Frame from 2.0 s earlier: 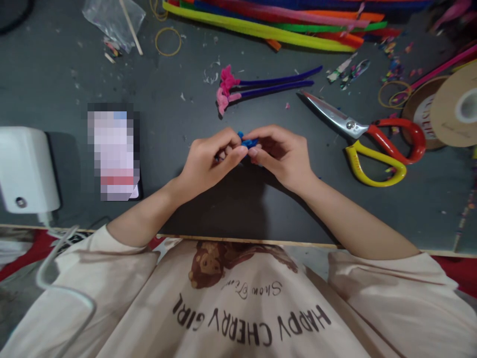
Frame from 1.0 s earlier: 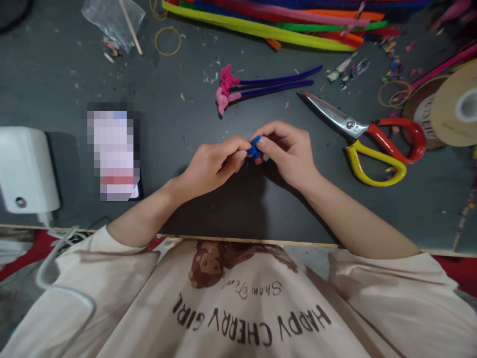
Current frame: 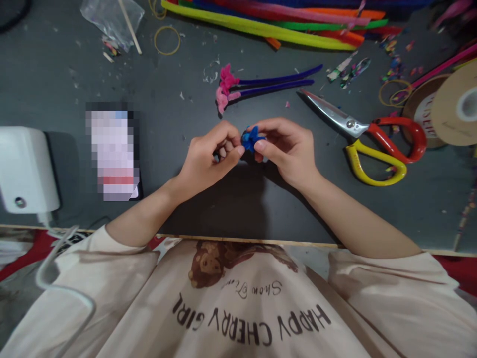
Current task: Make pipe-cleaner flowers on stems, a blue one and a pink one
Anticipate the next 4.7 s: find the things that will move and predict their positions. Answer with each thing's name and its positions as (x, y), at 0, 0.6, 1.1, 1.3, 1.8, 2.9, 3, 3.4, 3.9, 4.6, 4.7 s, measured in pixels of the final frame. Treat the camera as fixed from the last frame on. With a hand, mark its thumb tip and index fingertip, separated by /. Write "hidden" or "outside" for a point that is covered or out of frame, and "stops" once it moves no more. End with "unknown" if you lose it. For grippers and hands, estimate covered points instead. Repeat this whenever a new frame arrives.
left hand: (248, 148)/(236, 152) (247, 146)/(236, 158) (252, 152)/(241, 162) (253, 151)/(244, 162) (254, 148)/(243, 163) (248, 146)/(248, 136) (248, 147)/(247, 138) (244, 148)/(244, 143) (246, 133)/(242, 137) (253, 143)/(239, 145) (253, 144)/(240, 146)
right hand: (254, 145)/(246, 134) (250, 144)/(245, 140) (254, 141)/(248, 142) (255, 143)/(248, 142) (257, 142)/(251, 141) (259, 137)/(256, 139) (259, 136)/(256, 139) stops

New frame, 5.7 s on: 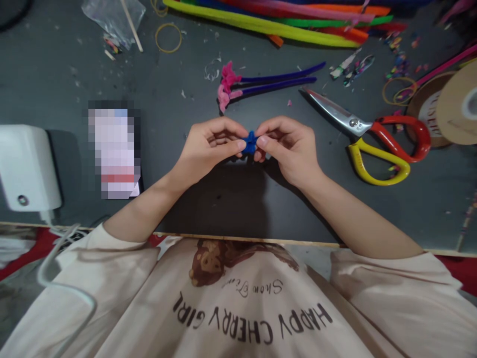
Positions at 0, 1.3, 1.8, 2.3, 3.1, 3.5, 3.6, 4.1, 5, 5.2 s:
blue pipe-cleaner flower: (250, 143) (251, 144) (254, 141) (253, 133) (249, 140) (251, 141) (252, 143) (252, 145) (251, 138) (252, 139)
left hand: (251, 145)/(245, 141) (255, 139)/(239, 150) (253, 146)/(244, 150) (255, 139)/(240, 144) (250, 136)/(241, 144) (255, 140)/(241, 150) stops
right hand: (256, 139)/(253, 138) (256, 141)/(253, 122) (254, 144)/(249, 137) (256, 144)/(251, 124) (252, 142)/(247, 135) (253, 144)/(250, 137) (254, 144)/(250, 138) (255, 145)/(250, 142) (249, 149)/(247, 134) (248, 150)/(247, 136)

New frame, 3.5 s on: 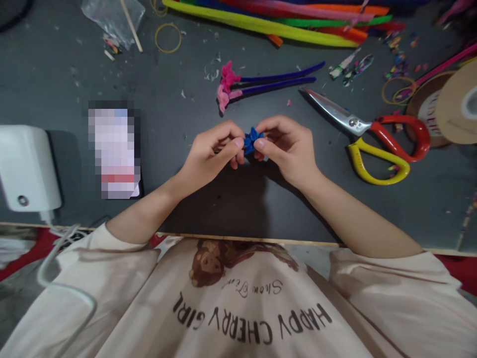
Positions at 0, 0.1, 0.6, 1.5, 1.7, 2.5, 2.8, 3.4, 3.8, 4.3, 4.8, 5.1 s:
blue pipe-cleaner flower: (251, 141) (251, 142) (251, 145) (251, 138) (252, 139) (251, 137) (251, 136) (250, 141) (249, 139) (252, 146) (249, 156) (242, 147)
left hand: (255, 140)/(241, 150) (256, 141)/(241, 149) (260, 147)/(245, 151) (255, 139)/(241, 149) (256, 139)/(242, 149) (256, 137)/(242, 146) (253, 135)/(240, 143) (255, 142)/(240, 145) (247, 131)/(241, 138) (250, 141)/(243, 139) (240, 142)/(242, 148) (232, 137)/(242, 131)
right hand: (253, 144)/(249, 137) (254, 144)/(250, 138) (254, 144)/(249, 141) (249, 149)/(247, 134) (247, 150)/(247, 136) (248, 149)/(246, 133) (257, 140)/(246, 126) (254, 147)/(249, 139) (252, 144)/(253, 135) (254, 151)/(251, 142) (247, 163)/(242, 161) (291, 59)/(278, 63)

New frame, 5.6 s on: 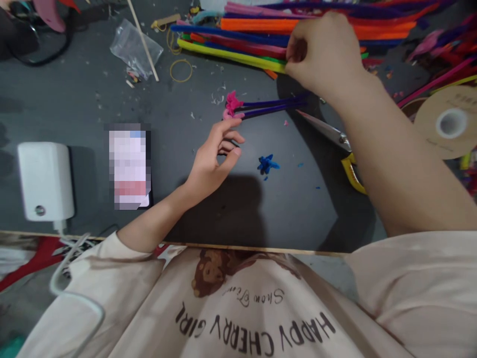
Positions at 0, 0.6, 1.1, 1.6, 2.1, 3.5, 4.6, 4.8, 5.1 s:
yellow pipe cleaner: (261, 63) (262, 60) (276, 140) (319, 104) (323, 72) (361, 119) (292, 149) (288, 152) (293, 147)
left hand: (235, 154)/(242, 126) (237, 154)/(242, 131) (211, 118)/(218, 113) (219, 122)/(227, 124) (245, 138)/(244, 145) (252, 164)/(254, 154) (206, 127)/(208, 137) (206, 127)/(208, 135) (210, 124)/(210, 137)
right hand: (293, 65)/(285, 62) (277, 58)/(273, 52) (288, 144)/(280, 146) (334, 128)/(332, 138) (291, 127)/(294, 127) (264, 150)/(262, 149) (285, 154)/(289, 157) (280, 159)/(286, 163) (284, 156)/(287, 164)

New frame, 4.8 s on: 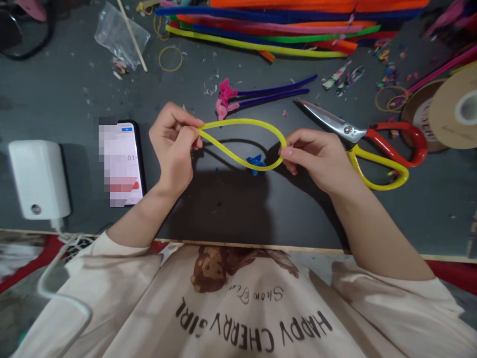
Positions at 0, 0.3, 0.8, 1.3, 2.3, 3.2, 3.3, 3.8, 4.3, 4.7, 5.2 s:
blue pipe-cleaner flower: (256, 163) (256, 163) (256, 163) (256, 163) (256, 163) (256, 163) (256, 163) (256, 163) (256, 163) (259, 149) (258, 140)
yellow pipe cleaner: (284, 145) (289, 139) (289, 137) (287, 149) (283, 152) (274, 165) (275, 165) (278, 162) (331, 122) (333, 128) (257, 165)
left hand: (196, 120)/(198, 128) (199, 116)/(200, 131) (196, 116)/(199, 132) (186, 128)/(189, 130) (182, 126)/(184, 127) (179, 127)/(179, 120) (179, 125)/(178, 119) (178, 123)/(178, 121) (220, 172)/(228, 175) (250, 180)/(257, 174) (255, 175)/(245, 181)
right hand: (275, 153)/(283, 157) (279, 149)/(285, 158) (280, 143)/(285, 152) (277, 153)/(286, 158) (278, 162)/(272, 161) (275, 170)/(272, 178) (275, 170)/(273, 178) (278, 166)/(277, 179) (330, 116)/(333, 125) (328, 113)/(344, 112) (256, 164)/(259, 157)

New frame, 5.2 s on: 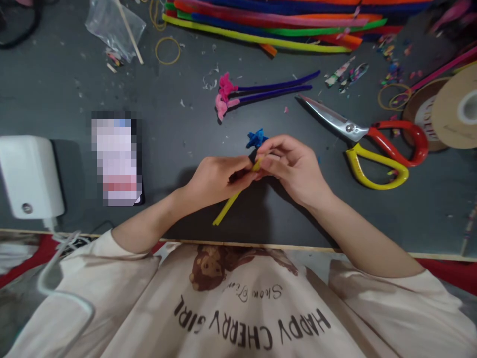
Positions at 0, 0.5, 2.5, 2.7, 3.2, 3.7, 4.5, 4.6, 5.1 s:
yellow pipe cleaner: (257, 164) (255, 160) (229, 126) (230, 126) (235, 131) (236, 135) (238, 136) stops
scissors with red and yellow handles: (353, 130) (353, 130) (297, 191) (296, 196) (292, 196) (289, 195) (279, 197) (279, 197) (276, 200)
left hand: (255, 174)/(245, 180) (247, 170)/(238, 182) (226, 125)/(238, 131) (227, 127)/(237, 131) (234, 132)/(241, 138) (236, 136)/(241, 139) (239, 136)/(247, 137) stops
right hand: (256, 163)/(260, 155) (249, 168)/(255, 170) (323, 227)/(282, 198) (312, 219)/(281, 204) (302, 218)/(285, 211) (293, 220)/(278, 208) (280, 218)/(270, 214) (279, 219)/(270, 214) (276, 226)/(271, 220)

